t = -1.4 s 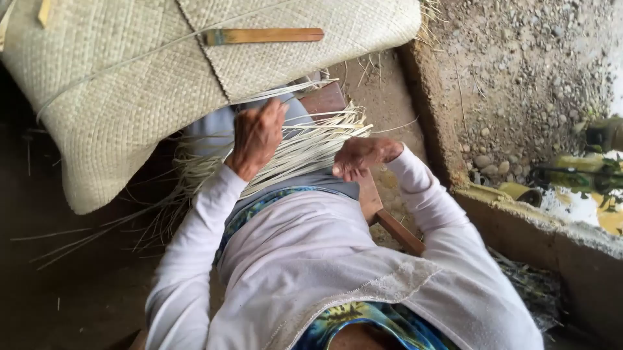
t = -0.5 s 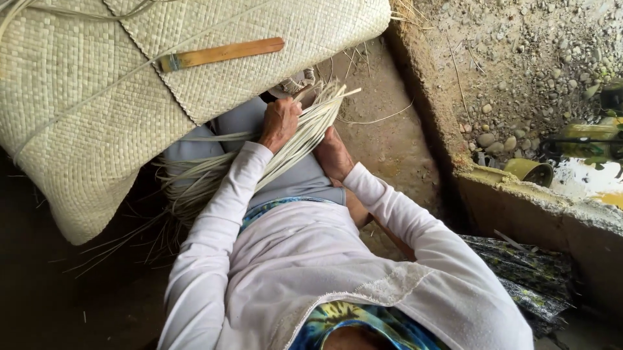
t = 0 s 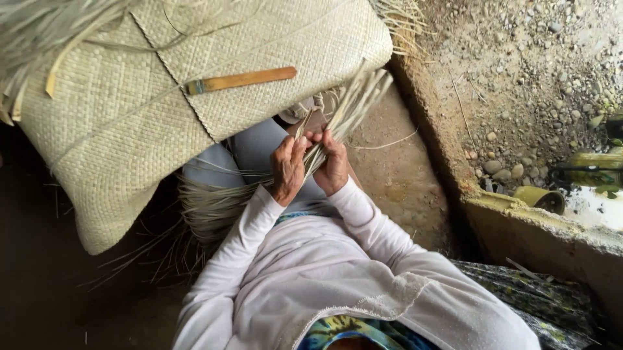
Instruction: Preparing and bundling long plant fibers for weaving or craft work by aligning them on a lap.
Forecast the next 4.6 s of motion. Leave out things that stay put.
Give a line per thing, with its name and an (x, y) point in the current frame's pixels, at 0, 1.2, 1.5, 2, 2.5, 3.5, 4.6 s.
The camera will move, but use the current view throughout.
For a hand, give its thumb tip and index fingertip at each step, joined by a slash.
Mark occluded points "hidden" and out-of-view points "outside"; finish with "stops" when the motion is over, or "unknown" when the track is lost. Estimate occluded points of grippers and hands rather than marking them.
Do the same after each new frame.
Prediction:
bundle of long pale plant fibers: (310, 160) (243, 212) (240, 233) (223, 259) (229, 260) (229, 246) (221, 256)
left hand: (301, 137)/(305, 147) (183, 173)/(207, 176) (213, 207)/(211, 199) (196, 238)/(200, 239) (210, 230)/(197, 227) (194, 209)/(195, 202) (142, 231)/(161, 217)
right hand: (324, 130)/(318, 129) (259, 170)/(252, 173) (246, 200)/(248, 201) (239, 209)/(226, 201) (236, 206)/(231, 203) (233, 196)/(235, 193) (244, 188)/(243, 192)

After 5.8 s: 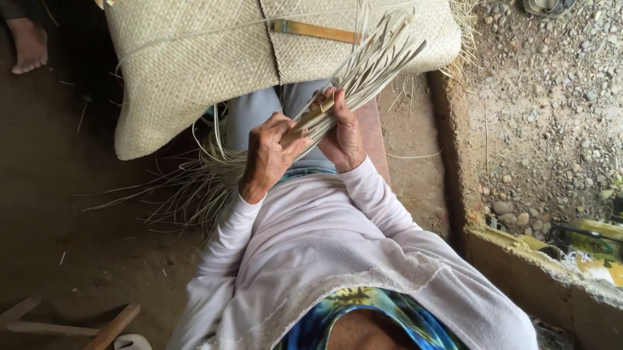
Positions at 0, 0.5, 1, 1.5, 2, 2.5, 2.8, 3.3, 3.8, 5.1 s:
bundle of long pale plant fibers: (307, 138) (295, 147) (307, 144) (303, 145) (303, 146) (302, 145) (298, 145) (297, 147) (298, 149) (290, 155)
left hand: (309, 137)/(302, 133) (296, 108)/(291, 107) (309, 136)/(300, 139) (286, 138)/(276, 140) (308, 136)/(292, 139) (300, 140)/(284, 140) (292, 127)/(281, 134) (298, 130)/(285, 134) (306, 129)/(295, 136) (265, 114)/(271, 123)
right hand: (341, 92)/(329, 98) (320, 99)/(313, 103) (327, 98)/(325, 107) (332, 95)/(327, 102) (312, 99)/(312, 105) (309, 104)/(309, 108) (310, 101)/(310, 107) (312, 105)/(307, 103) (319, 100)/(307, 108) (308, 114)/(309, 108)

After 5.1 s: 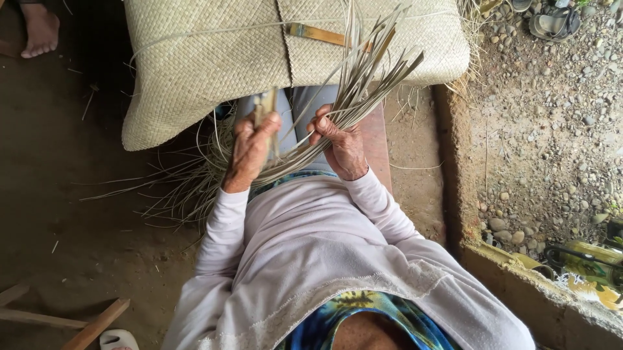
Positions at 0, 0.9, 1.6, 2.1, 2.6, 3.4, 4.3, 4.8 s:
bundle of long pale plant fibers: (297, 157) (279, 178) (292, 160) (280, 163) (275, 165) (294, 156) (305, 150) (289, 152)
left hand: (276, 116)/(281, 125) (283, 67)/(278, 78) (209, 53)/(219, 49) (128, 66)/(139, 60) (118, 64)/(123, 59) (307, 133)/(301, 131) (315, 125)/(305, 119) (284, 108)/(276, 110)
right hand: (318, 119)/(319, 113) (306, 146)/(299, 153) (343, 101)/(323, 106) (323, 122)/(323, 103) (318, 124)/(324, 108) (322, 114)/(320, 112) (318, 116)/(319, 110) (331, 107)/(328, 109)

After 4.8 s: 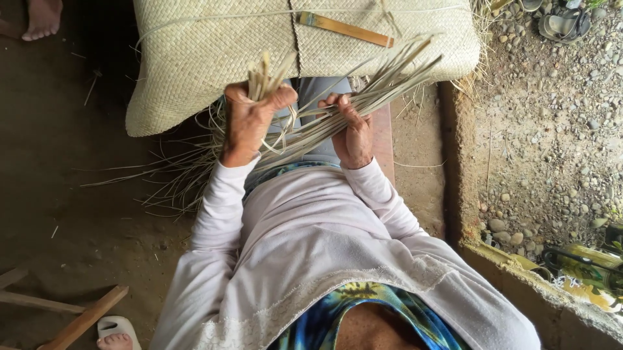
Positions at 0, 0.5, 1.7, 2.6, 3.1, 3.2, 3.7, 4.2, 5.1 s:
bundle of long pale plant fibers: (297, 141) (297, 150) (285, 155) (269, 162) (255, 149) (249, 143) (243, 150) (269, 160) (254, 155)
left hand: (295, 95)/(287, 97) (326, 83)/(318, 90) (257, 48)/(260, 66) (214, 16)/outside (114, 16)/(146, 36) (74, 25)/(116, 50) (37, 37)/(41, 38) outside outside
right hand: (341, 97)/(337, 99) (319, 124)/(310, 117) (342, 125)/(322, 150) (322, 161)/(320, 168) (346, 133)/(313, 109) (349, 124)/(313, 115) (349, 135)/(331, 131) (317, 166)/(302, 168) (319, 135)/(304, 119)

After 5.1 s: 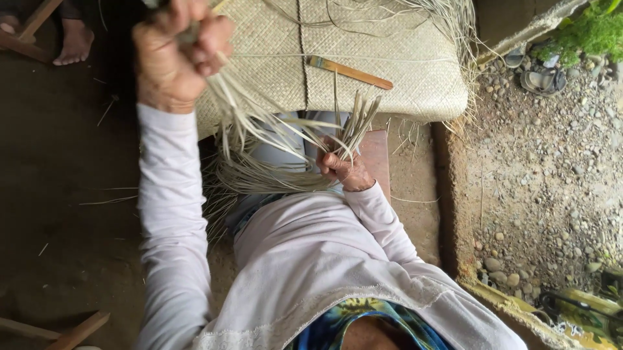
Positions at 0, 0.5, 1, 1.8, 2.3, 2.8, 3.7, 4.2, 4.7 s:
bundle of long pale plant fibers: (268, 170) (252, 154) (278, 164) (280, 159) (279, 171) (241, 181) (297, 170) (303, 172) (243, 180)
left hand: (188, 13)/(189, 26) (59, 38)/(67, 52) (300, 85)/(299, 74) (293, 87)/(295, 103) (266, 89)/(271, 109) (74, 106)/(59, 63) (313, 107)/(315, 118) (329, 142)/(321, 142) (212, 142)/(187, 115)
right hand: (326, 158)/(313, 144) (349, 136)/(337, 136) (324, 161)/(314, 163) (333, 153)/(316, 136) (354, 129)/(341, 128) (358, 136)/(348, 140) (341, 143)/(319, 140) (330, 150)/(328, 144) (358, 132)/(355, 129)

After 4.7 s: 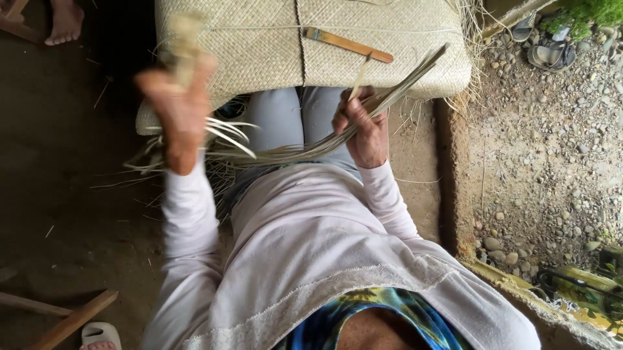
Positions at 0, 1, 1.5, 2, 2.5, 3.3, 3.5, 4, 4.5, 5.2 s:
bundle of long pale plant fibers: (234, 151) (273, 147) (301, 127) (292, 129) (275, 126) (280, 136) (283, 136) (276, 131) stops
left hand: (199, 110)/(172, 81) (312, 90)/(303, 92) (341, 128)/(321, 102) (311, 87)/(314, 88) (283, 71)/(298, 75) (316, 107)/(309, 95) (320, 124)/(309, 105) (310, 83)/(307, 83) (297, 90)/(305, 81) (299, 93)/(304, 82)
right hand: (352, 102)/(349, 98) (316, 120)/(308, 125) (311, 122)/(309, 96) (313, 132)/(312, 102) (339, 104)/(317, 106) (325, 109)/(325, 107) (315, 104)/(324, 89) (332, 106)/(312, 108) (331, 125)/(323, 130) (288, 127)/(290, 123)

